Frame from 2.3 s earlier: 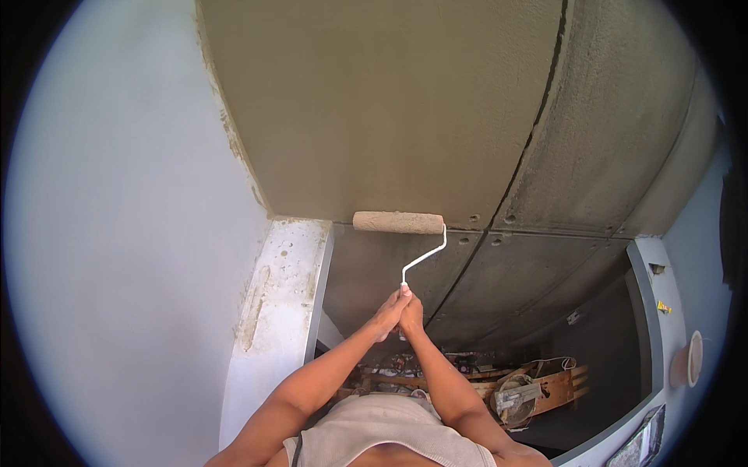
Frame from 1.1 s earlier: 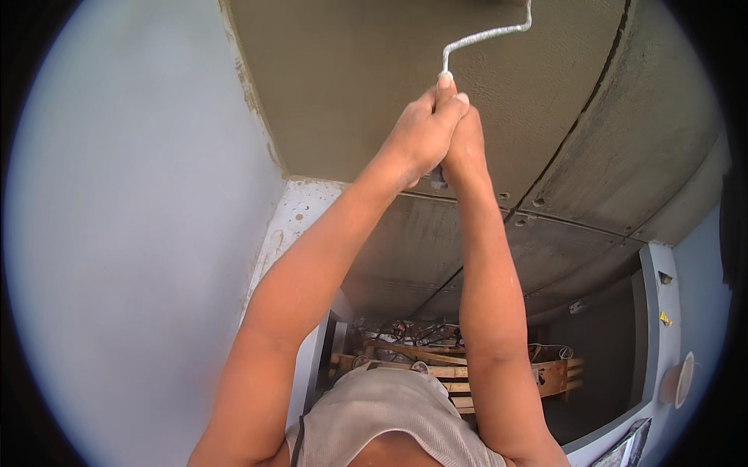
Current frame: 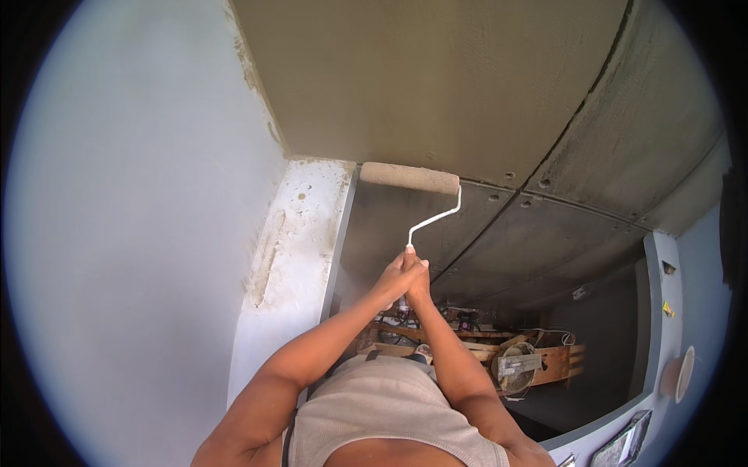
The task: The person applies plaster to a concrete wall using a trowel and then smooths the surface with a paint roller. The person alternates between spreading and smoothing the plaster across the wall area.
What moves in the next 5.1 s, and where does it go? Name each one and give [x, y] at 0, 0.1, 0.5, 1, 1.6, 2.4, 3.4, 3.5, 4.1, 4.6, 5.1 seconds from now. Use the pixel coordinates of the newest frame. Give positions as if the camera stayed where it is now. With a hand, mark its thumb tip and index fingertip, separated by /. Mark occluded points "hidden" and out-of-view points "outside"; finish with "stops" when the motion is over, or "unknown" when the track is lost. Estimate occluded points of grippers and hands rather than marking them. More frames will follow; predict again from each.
paint roller with white frame: [428, 191] [423, 180] [388, 176] [389, 72] [335, 170] [334, 146] [325, 30] outside hidden hidden hidden
left hand: [424, 262]/[415, 256] [419, 255]/[408, 246] [386, 239]/[383, 237] [367, 178]/[364, 167] [328, 215]/[335, 225] [325, 210]/[334, 216] [313, 122]/[321, 119] [309, 81]/[320, 82] [209, 66]/[226, 63] [375, 243]/[369, 233] [361, 240]/[358, 225]
right hand: [412, 248]/[400, 262] [407, 241]/[393, 251] [361, 235]/[364, 244] [365, 167]/[354, 191] [323, 206]/[316, 225] [322, 200]/[316, 216] [303, 110]/[304, 137] [297, 70]/[300, 99] unknown

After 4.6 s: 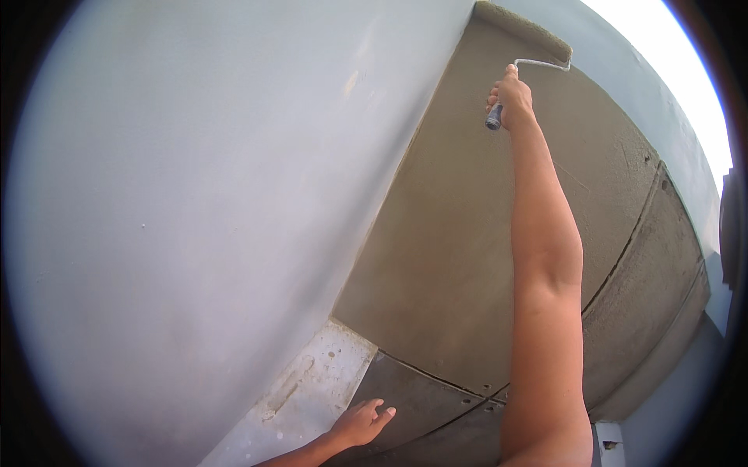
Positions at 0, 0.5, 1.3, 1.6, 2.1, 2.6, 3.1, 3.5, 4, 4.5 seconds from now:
paint roller with white frame: [533, 46] [504, 112] [418, 275] [413, 295] [410, 294] [431, 256] [479, 163] [458, 184] [388, 316] [369, 344]
left hand: [392, 411]/[377, 402] [391, 405]/[379, 394] [393, 403]/[387, 386] [396, 403]/[392, 388] [405, 411]/[402, 399] [397, 410]/[395, 397] [399, 404]/[393, 395] [401, 407]/[397, 394] [413, 419]/[409, 405] [413, 423]/[409, 410]
right hand: [511, 68]/[495, 84] [479, 154]/[463, 177] [377, 327]/[366, 343] [376, 345]/[366, 358] [374, 342]/[361, 357] [388, 307]/[381, 317] [441, 215]/[427, 236] [425, 242]/[410, 264] [358, 356]/[343, 374] [349, 375]/[333, 390]

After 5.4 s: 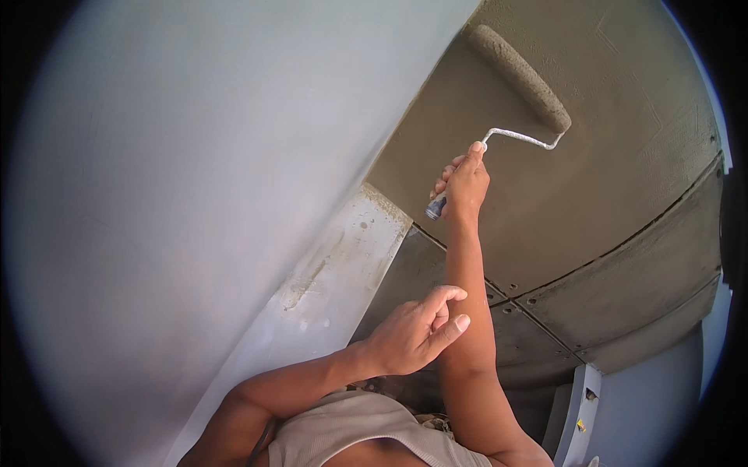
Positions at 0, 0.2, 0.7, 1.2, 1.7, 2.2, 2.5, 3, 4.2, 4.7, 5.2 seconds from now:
paint roller with white frame: [526, 98] [455, 166] [413, 211] [407, 216] [519, 136] [506, 156] [445, 215] [456, 258] [548, 216] [440, 289] [447, 356]
left hand: [465, 322]/[458, 299] [463, 321]/[461, 295] [468, 332]/[466, 305] [467, 333]/[464, 309] [466, 331]/[466, 305] [471, 337]/[469, 310] [471, 342]/[467, 319] [462, 342]/[462, 321] [437, 312]/[433, 293] [449, 280]/[454, 254] [445, 269]/[459, 238]
right hand: [480, 143]/[456, 163] [413, 211]/[394, 230] [385, 240]/[364, 256] [384, 241]/[364, 257] [472, 179]/[445, 199] [464, 203]/[442, 223] [407, 252]/[390, 271] [424, 301]/[407, 299] [507, 257]/[486, 273] [414, 324]/[397, 338] [422, 382]/[407, 396]

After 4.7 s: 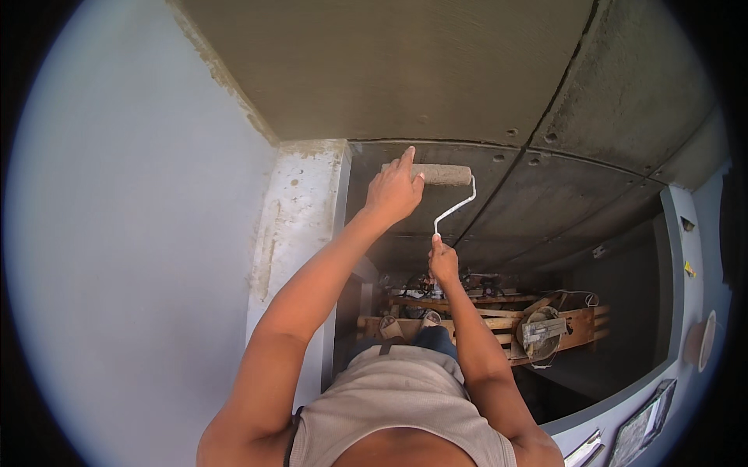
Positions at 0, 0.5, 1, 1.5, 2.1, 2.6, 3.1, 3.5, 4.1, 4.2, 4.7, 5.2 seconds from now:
paint roller with white frame: [444, 183] [499, 249] [507, 240] [450, 161] [409, 135] [445, 167] [488, 84] [473, 124] [426, 149] [430, 126] outside hidden
left hand: [418, 176]/[407, 145] [426, 163]/[416, 122] [432, 167]/[419, 128] [363, 190]/[348, 174] [364, 240]/[354, 225] [359, 234]/[348, 220] [396, 233]/[387, 215] [400, 234]/[391, 216] [405, 250]/[398, 240] [404, 254]/[398, 245] [401, 256]/[396, 247] [407, 254]/[400, 243]
right hand: [436, 236]/[430, 258] [484, 292]/[475, 312] [491, 284]/[480, 304] [442, 229]/[436, 254] [400, 203]/[398, 230] [430, 231]/[421, 256] [475, 160]/[463, 186] [463, 189]/[455, 213] [415, 207]/[411, 230] [415, 191]/[410, 214] outside/[417, 38] unknown

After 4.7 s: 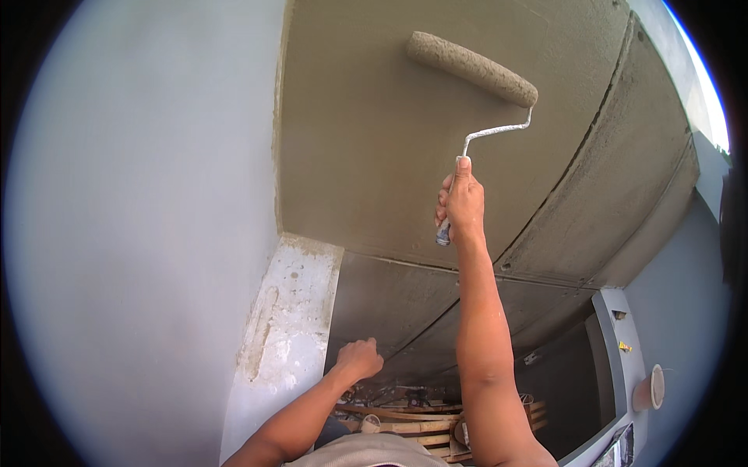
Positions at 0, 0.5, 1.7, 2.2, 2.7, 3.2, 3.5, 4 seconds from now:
paint roller with white frame: [489, 88] outside [460, 173] [415, 272] [472, 281] [504, 242] [553, 175] [627, 73]
left hand: [375, 356]/[367, 348] [380, 355]/[370, 346] [375, 357]/[369, 349] [369, 362]/[362, 353] [358, 362]/[349, 350] [349, 369]/[343, 362] [347, 383]/[341, 377] [353, 377]/[345, 371]
right hand: [466, 155]/[447, 186] outside/[514, 1] [438, 240]/[424, 269] [400, 318]/[391, 335] [455, 326]/[444, 342] [482, 288]/[467, 303] [532, 226]/[514, 244] [607, 107]/[591, 126]

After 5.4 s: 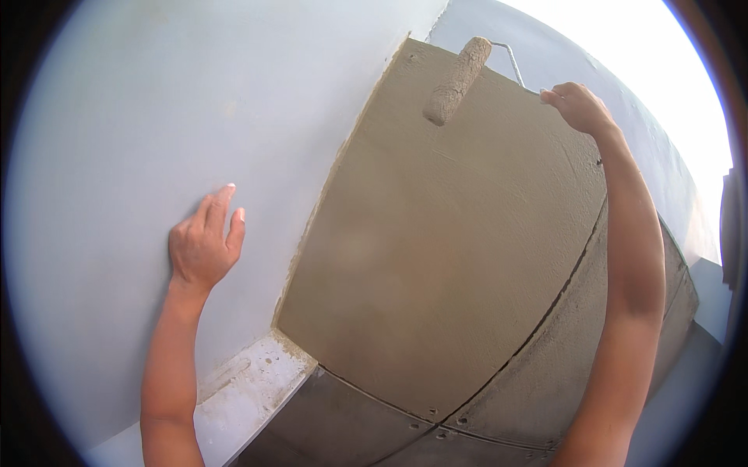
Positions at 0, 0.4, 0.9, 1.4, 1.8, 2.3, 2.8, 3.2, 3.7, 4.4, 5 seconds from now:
paint roller with white frame: [471, 72] [420, 58] [481, 78] [583, 133] [632, 180] [532, 99] [406, 80] [445, 111] [570, 186] [578, 247] [421, 163]
left hand: [232, 212]/[224, 190] [245, 228]/[235, 212] [234, 230]/[225, 213] [216, 220]/[209, 202] [215, 219]/[210, 198] [237, 217]/[231, 198] [247, 221]/[238, 203] [238, 218]/[231, 200] [213, 202]/[210, 180] [176, 205]/[176, 180] [189, 212]/[181, 188]
right hand: [545, 92]/[556, 106] [480, 57]/[500, 65] [545, 81]/[561, 89] [638, 152]/[650, 165] [676, 197]/[685, 204] [606, 132]/[616, 151] [471, 85]/[494, 102] [511, 126]/[531, 139] [622, 220]/[631, 227] [623, 286]/[633, 294] [486, 190]/[506, 205]

